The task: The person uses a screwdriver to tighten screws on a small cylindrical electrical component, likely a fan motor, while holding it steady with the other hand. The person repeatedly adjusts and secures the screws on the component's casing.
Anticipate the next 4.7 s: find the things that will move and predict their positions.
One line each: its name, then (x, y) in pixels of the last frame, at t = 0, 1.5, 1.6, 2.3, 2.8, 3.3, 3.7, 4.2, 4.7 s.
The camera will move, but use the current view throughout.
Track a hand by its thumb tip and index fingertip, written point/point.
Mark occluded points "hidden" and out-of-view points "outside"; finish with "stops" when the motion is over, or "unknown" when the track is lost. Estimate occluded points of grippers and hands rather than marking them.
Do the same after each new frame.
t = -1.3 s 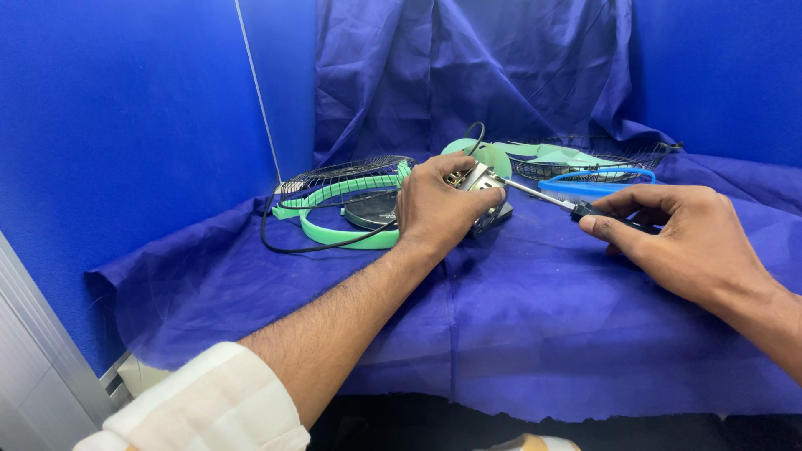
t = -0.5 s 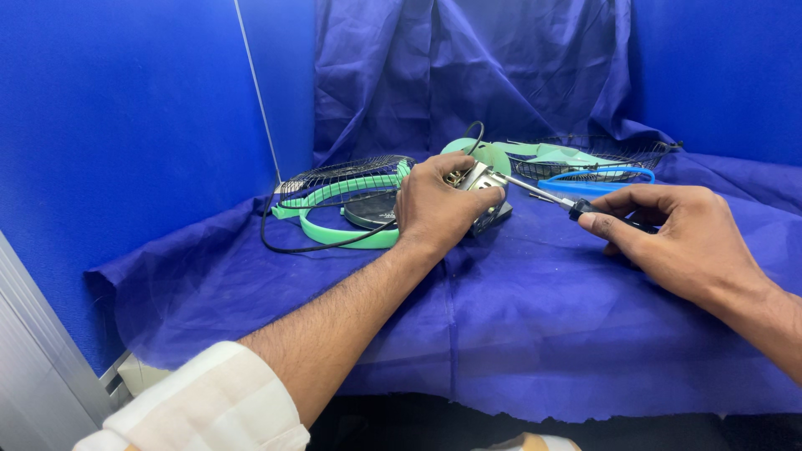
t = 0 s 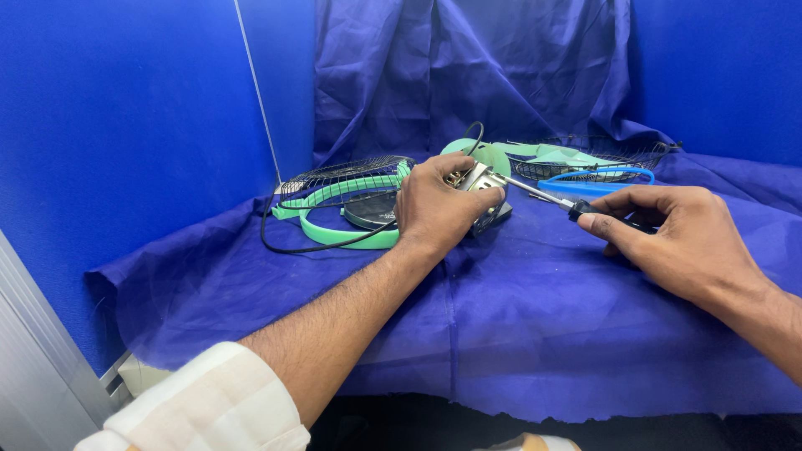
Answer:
left hand: (498, 197)/(474, 165) (498, 198)/(464, 158) (498, 199)/(465, 159) (499, 199)/(468, 159) (499, 199)/(470, 160) (498, 195)/(461, 153) (500, 198)/(468, 158) (499, 197)/(464, 168) (499, 197)/(464, 154)
right hand: (582, 220)/(595, 214) (577, 237)/(590, 209) (581, 234)/(590, 208) (572, 237)/(587, 199) (574, 242)/(590, 212) (579, 234)/(587, 217) (578, 233)/(585, 215) (581, 228)/(585, 209) (579, 221)/(586, 212)

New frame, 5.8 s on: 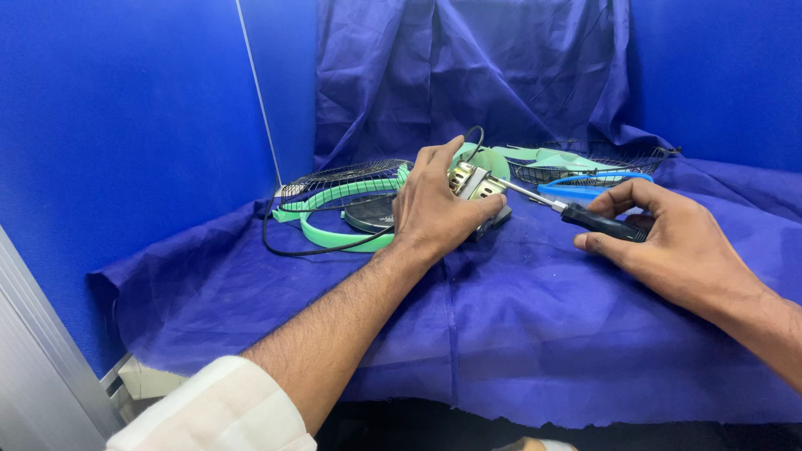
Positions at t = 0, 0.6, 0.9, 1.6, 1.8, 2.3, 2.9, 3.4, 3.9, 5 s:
left hand: (498, 204)/(460, 145) (499, 204)/(477, 157) (498, 204)/(467, 158) (502, 201)/(473, 162) (503, 202)/(473, 165) (503, 202)/(477, 161) (503, 201)/(477, 160) (502, 199)/(476, 159) (503, 200)/(477, 160) (504, 201)/(468, 157)
right hand: (576, 239)/(599, 213) (582, 225)/(590, 223) (581, 243)/(602, 217) (582, 225)/(587, 222) (576, 243)/(599, 214) (577, 238)/(597, 215) (582, 230)/(589, 214) (583, 219)/(586, 216) stops

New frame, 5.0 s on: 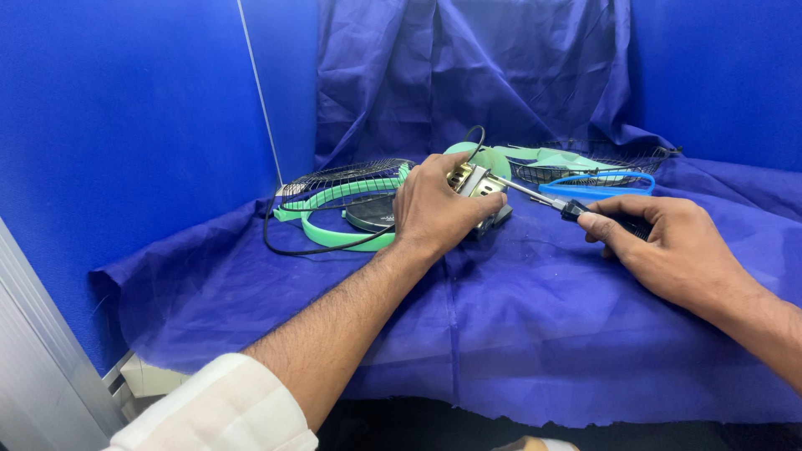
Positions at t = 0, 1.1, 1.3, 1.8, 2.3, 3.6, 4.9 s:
black-handled screwdriver: (570, 210) (570, 212) (571, 214) (571, 214) (570, 215) (602, 211) (584, 192)
left hand: (503, 201)/(467, 156) (500, 202)/(474, 161) (502, 204)/(459, 140) (502, 204)/(456, 139) (502, 204)/(458, 142) (508, 206)/(464, 153) (491, 158)/(481, 146)
right hand: (583, 222)/(584, 216) (576, 234)/(593, 215) (578, 229)/(593, 218) (576, 237)/(591, 216) (576, 229)/(589, 218) (615, 222)/(625, 207) (615, 207)/(603, 190)

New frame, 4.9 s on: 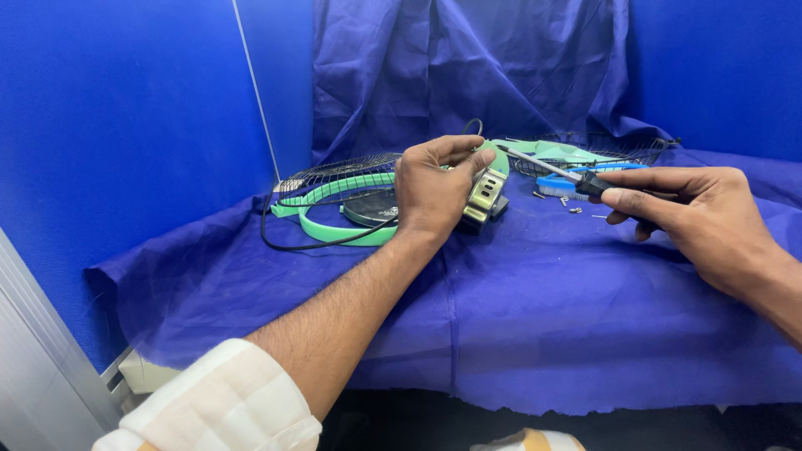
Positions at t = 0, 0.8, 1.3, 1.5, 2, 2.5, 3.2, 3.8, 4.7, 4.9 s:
black-handled screwdriver: (586, 184) (545, 167) (515, 182) (524, 167) (519, 174) (566, 149) (533, 161) (510, 170) (507, 162) (507, 160)
left hand: (492, 150)/(481, 139) (471, 158)/(460, 157) (469, 153)/(460, 145) (462, 145)/(461, 143) (468, 155)/(464, 152) (467, 147)/(460, 140) (492, 168)/(490, 160) (436, 168)/(447, 153) (438, 164)/(447, 163) (438, 164)/(447, 162)
right hand: (617, 200)/(605, 183) (523, 212)/(544, 197) (497, 218)/(510, 183) (510, 190)/(514, 195) (504, 187)/(517, 185) (533, 176)/(537, 176) (510, 187)/(509, 187) (502, 196)/(514, 196) (490, 194)/(493, 191) (489, 191)/(497, 194)

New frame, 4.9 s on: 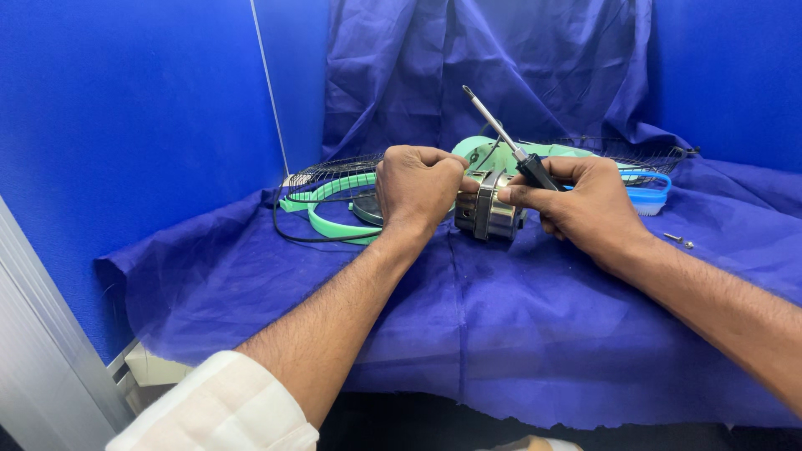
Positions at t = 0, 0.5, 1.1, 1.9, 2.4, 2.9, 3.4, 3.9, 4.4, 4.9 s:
black-handled screwdriver: (526, 163) (522, 163) (525, 160) (535, 175) (534, 177) (549, 171) (657, 185) (684, 213) (620, 198) (628, 183)
left hand: (455, 164)/(464, 162) (456, 162)/(463, 165) (450, 168)/(463, 163) (458, 160)/(464, 163) (454, 161)/(464, 165) (453, 159)/(465, 163) (448, 162)/(465, 162) (449, 161)/(464, 162) (507, 151)/(493, 135) (543, 155)/(540, 132)
right hand: (507, 193)/(515, 197) (503, 188)/(511, 200) (501, 189)/(515, 197) (519, 211)/(506, 194) (519, 214)/(505, 192) (527, 204)/(516, 188) (670, 207)/(673, 182) (709, 224)/(696, 205) (645, 218)/(633, 192) (650, 201)/(641, 180)

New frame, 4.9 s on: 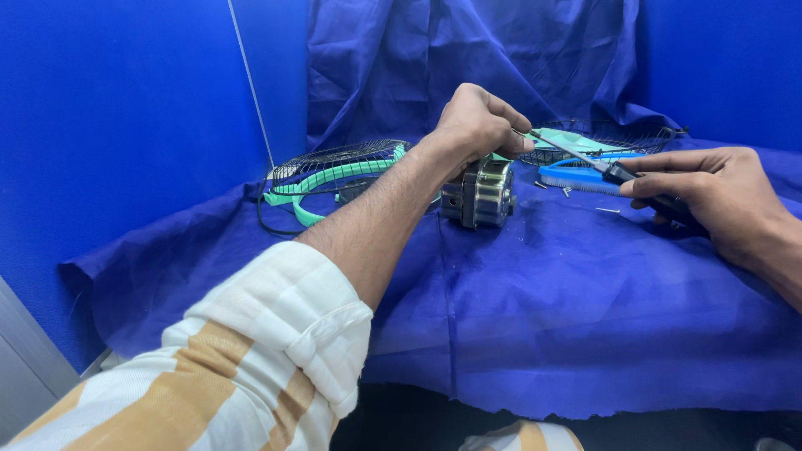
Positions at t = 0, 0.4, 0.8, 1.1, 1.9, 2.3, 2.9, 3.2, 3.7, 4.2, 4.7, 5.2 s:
black-handled screwdriver: (613, 173) (628, 162) (609, 177) (582, 183) (582, 199) (581, 199) (584, 201) (587, 202) (590, 205) (594, 198) (593, 199) (589, 203)
left hand: (528, 147)/(525, 124) (538, 132)/(542, 115) (470, 133)/(472, 113) (454, 168)/(455, 150) (457, 190)/(453, 165) (457, 188)/(455, 172) (459, 183)/(458, 178) stops
right hand: (635, 189)/(625, 169) (647, 176)/(641, 162) (630, 193)/(622, 177) (603, 202)/(595, 177) (603, 219)/(593, 194) (602, 221)/(593, 194) (608, 220)/(599, 196) (611, 219)/(603, 198) (614, 224)/(604, 198) (614, 217)/(604, 185) (613, 221)/(600, 188) (608, 228)/(600, 195)

